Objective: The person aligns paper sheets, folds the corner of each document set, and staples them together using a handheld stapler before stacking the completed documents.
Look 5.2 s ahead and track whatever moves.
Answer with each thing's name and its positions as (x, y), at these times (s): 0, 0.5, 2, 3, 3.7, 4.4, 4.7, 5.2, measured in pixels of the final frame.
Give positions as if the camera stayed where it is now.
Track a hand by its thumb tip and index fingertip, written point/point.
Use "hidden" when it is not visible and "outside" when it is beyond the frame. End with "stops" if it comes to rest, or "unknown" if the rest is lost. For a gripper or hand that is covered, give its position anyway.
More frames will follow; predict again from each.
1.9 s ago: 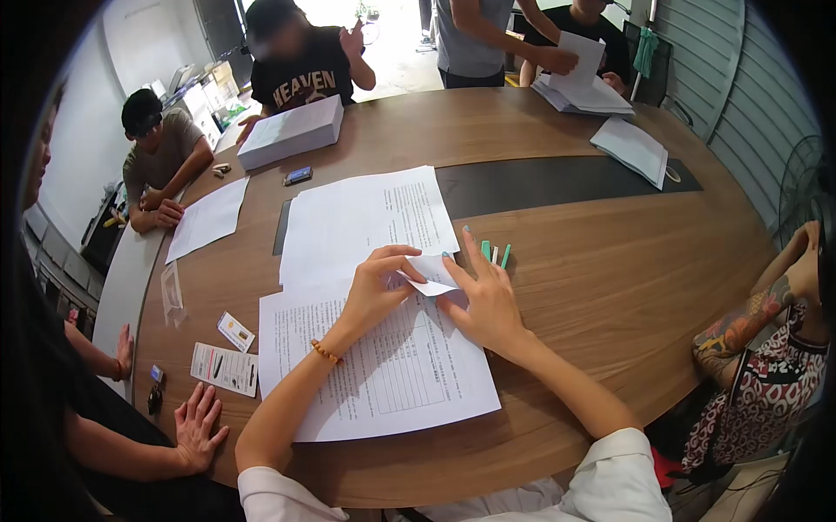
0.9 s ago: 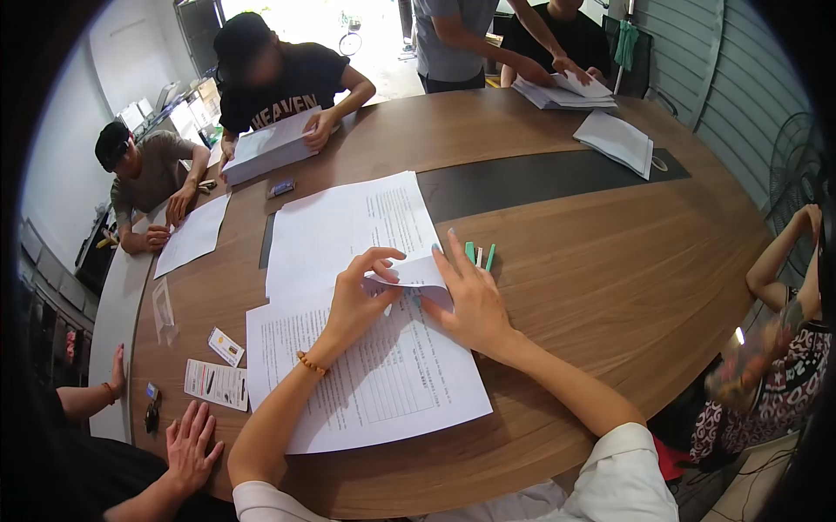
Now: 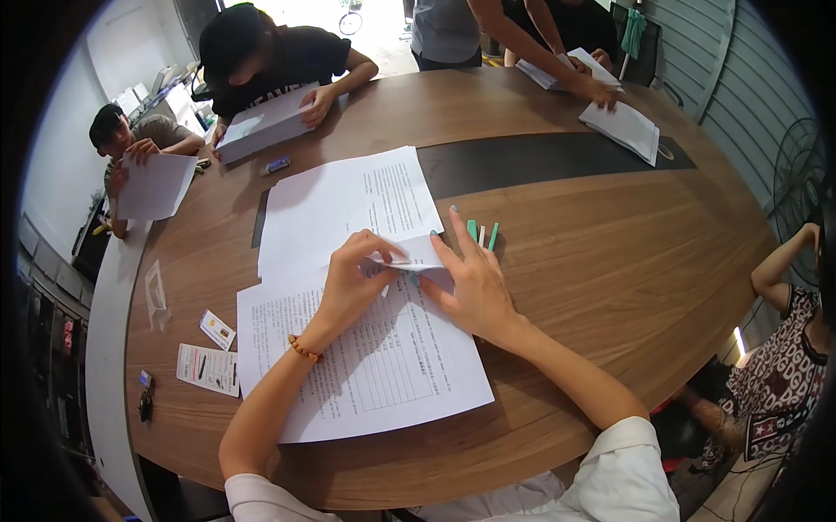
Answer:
green handheld stapler: (481, 235) (481, 235) (481, 235) (486, 236) (455, 228) (451, 225) stops
left hand: (395, 278)/(400, 265) (396, 272)/(402, 249) (394, 265)/(412, 230) (388, 252)/(407, 228) stops
right hand: (427, 283)/(440, 235) (424, 278)/(439, 230) (437, 245)/(432, 223) (483, 238)/(511, 224) (433, 197)/(455, 238) stops

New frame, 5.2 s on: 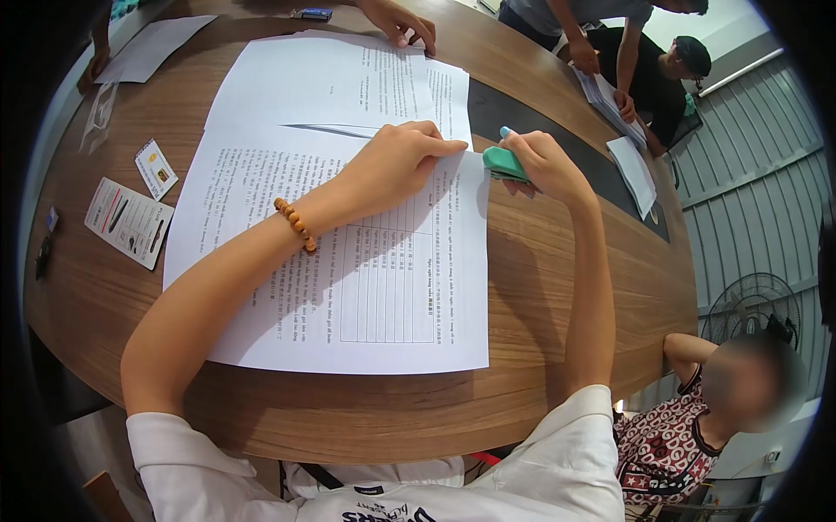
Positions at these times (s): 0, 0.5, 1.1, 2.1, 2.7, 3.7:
green handheld stapler: (506, 164) (498, 164) (507, 167) (533, 201) stops
printed document set with table: (334, 254) (334, 255) (343, 257) (360, 261) (365, 259) (365, 253)
left hand: (433, 157)/(462, 151) (432, 158)/(463, 151) (433, 162)/(463, 153) (466, 198)/(446, 177) (471, 206)/(473, 202) (433, 154)/(455, 146)
right hand: (509, 131)/(505, 179) (504, 133)/(506, 177) (515, 140)/(503, 171) (544, 192)/(545, 190) stops

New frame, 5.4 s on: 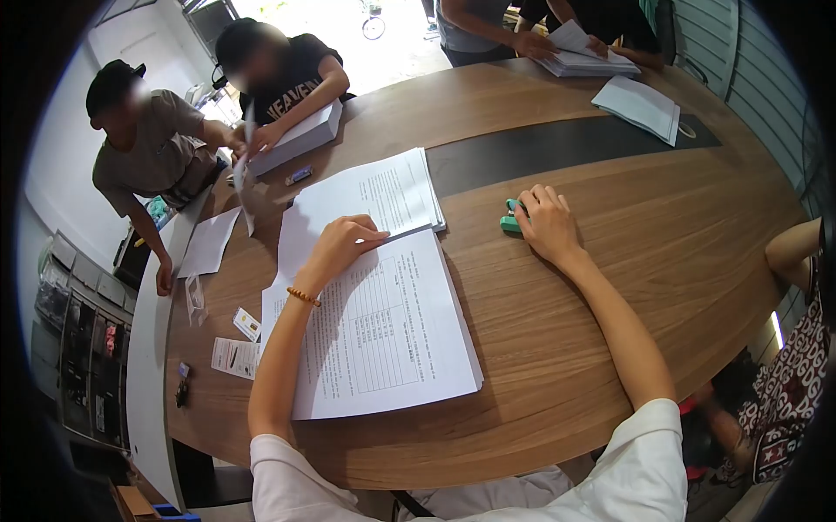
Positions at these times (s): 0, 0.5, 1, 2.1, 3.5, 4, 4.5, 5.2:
green handheld stapler: hidden (511, 218) (508, 218) (508, 220) (492, 227) (510, 223) (527, 220) (527, 220)
thick stack of printed sheets: (362, 198) (362, 198) (362, 198) (362, 198) (362, 198) (358, 211) (359, 210) (331, 156)
left hand: (380, 242)/(387, 238) (384, 242)/(393, 239) (383, 242)/(387, 220) (341, 219)/(346, 203) (270, 245)/(279, 244) (285, 239)/(287, 252) (296, 227)/(301, 240) (271, 218)/(267, 206)

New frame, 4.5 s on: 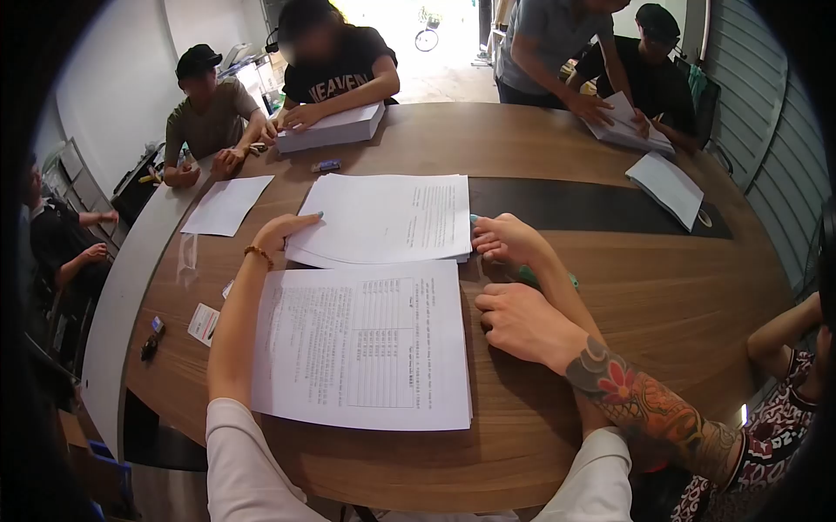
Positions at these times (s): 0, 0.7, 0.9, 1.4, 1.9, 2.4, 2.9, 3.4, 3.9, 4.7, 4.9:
thick stack of printed sheets: (383, 219) (368, 157) (368, 204) (378, 171) (360, 130) (357, 245) (347, 260) (353, 265) (323, 205) (388, 211) (394, 212)
left hand: (317, 217)/(317, 231) (295, 202)/(292, 187) (298, 227)/(292, 213) (295, 202)/(300, 195) (247, 160)/(249, 150) (238, 270)/(241, 254) (241, 299)/(230, 268) (242, 290)/(238, 269) (228, 212)/(240, 210) (321, 207)/(308, 198) (377, 201)/(381, 180)
right hand: (490, 326)/(494, 331) (446, 195)/(445, 175) (442, 201)/(442, 174) (425, 183)/(431, 177) (435, 151)/(444, 125) (444, 297)/(453, 260) (441, 316)/(447, 278) (441, 321)/(445, 304) (411, 221)/(418, 199) (462, 245)/(466, 251) (482, 201)/(481, 212)

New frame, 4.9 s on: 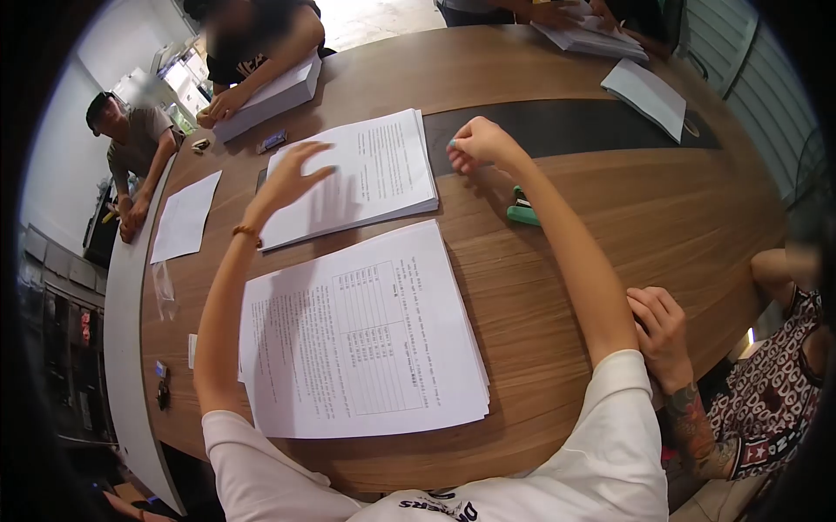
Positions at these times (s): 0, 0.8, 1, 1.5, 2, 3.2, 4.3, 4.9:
thick stack of printed sheets: (353, 176) (357, 173) (363, 170) (381, 164) (385, 167) (368, 168) (355, 168) (351, 170)
left hand: (330, 170)/(329, 145) (369, 116)/(367, 119) (371, 112)/(367, 113) (418, 184)/(423, 154) (409, 198)/(430, 181) (382, 172)/(392, 152) (387, 166)/(386, 156) (339, 150)/(339, 149)
right hand: (448, 142)/(450, 153) (432, 125)/(429, 130) (429, 127)/(426, 129) (438, 128)/(434, 133) (445, 132)/(440, 138) (414, 145)/(413, 154) (419, 133)/(419, 152) (421, 159)/(419, 159)

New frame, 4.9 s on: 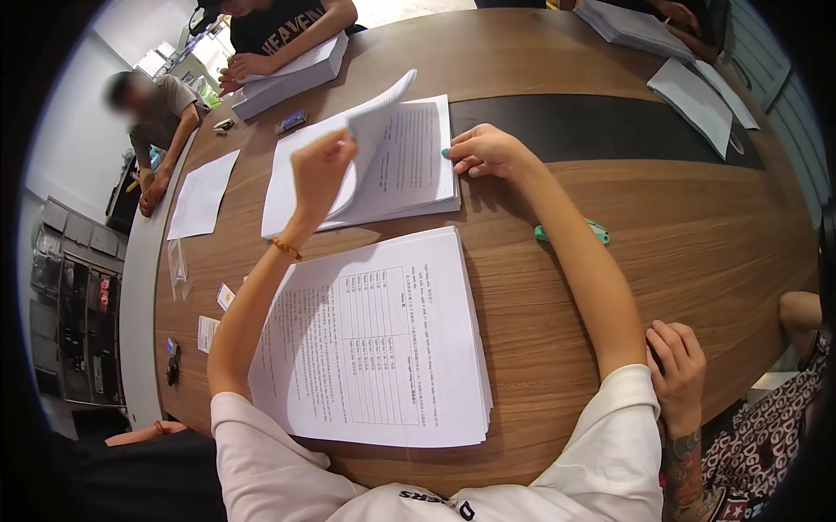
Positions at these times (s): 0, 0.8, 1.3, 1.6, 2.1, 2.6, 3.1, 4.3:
thick stack of printed sheets: (366, 163) (365, 163) (328, 183) (289, 228) stops
left hand: (353, 141)/(354, 140) (381, 169)/(385, 138) (260, 176)/(272, 177) (214, 202)/(236, 195) (355, 296)/(356, 265) (405, 231)/(416, 222) (324, 228)/(333, 197) unknown
right hand: (446, 153)/(444, 152) (471, 128)/(461, 125) (442, 117)/(458, 110) (496, 133)/(497, 129) (500, 277)/(496, 258) (438, 438)/(407, 419) (456, 428)/(462, 349) (459, 240)/(452, 208)

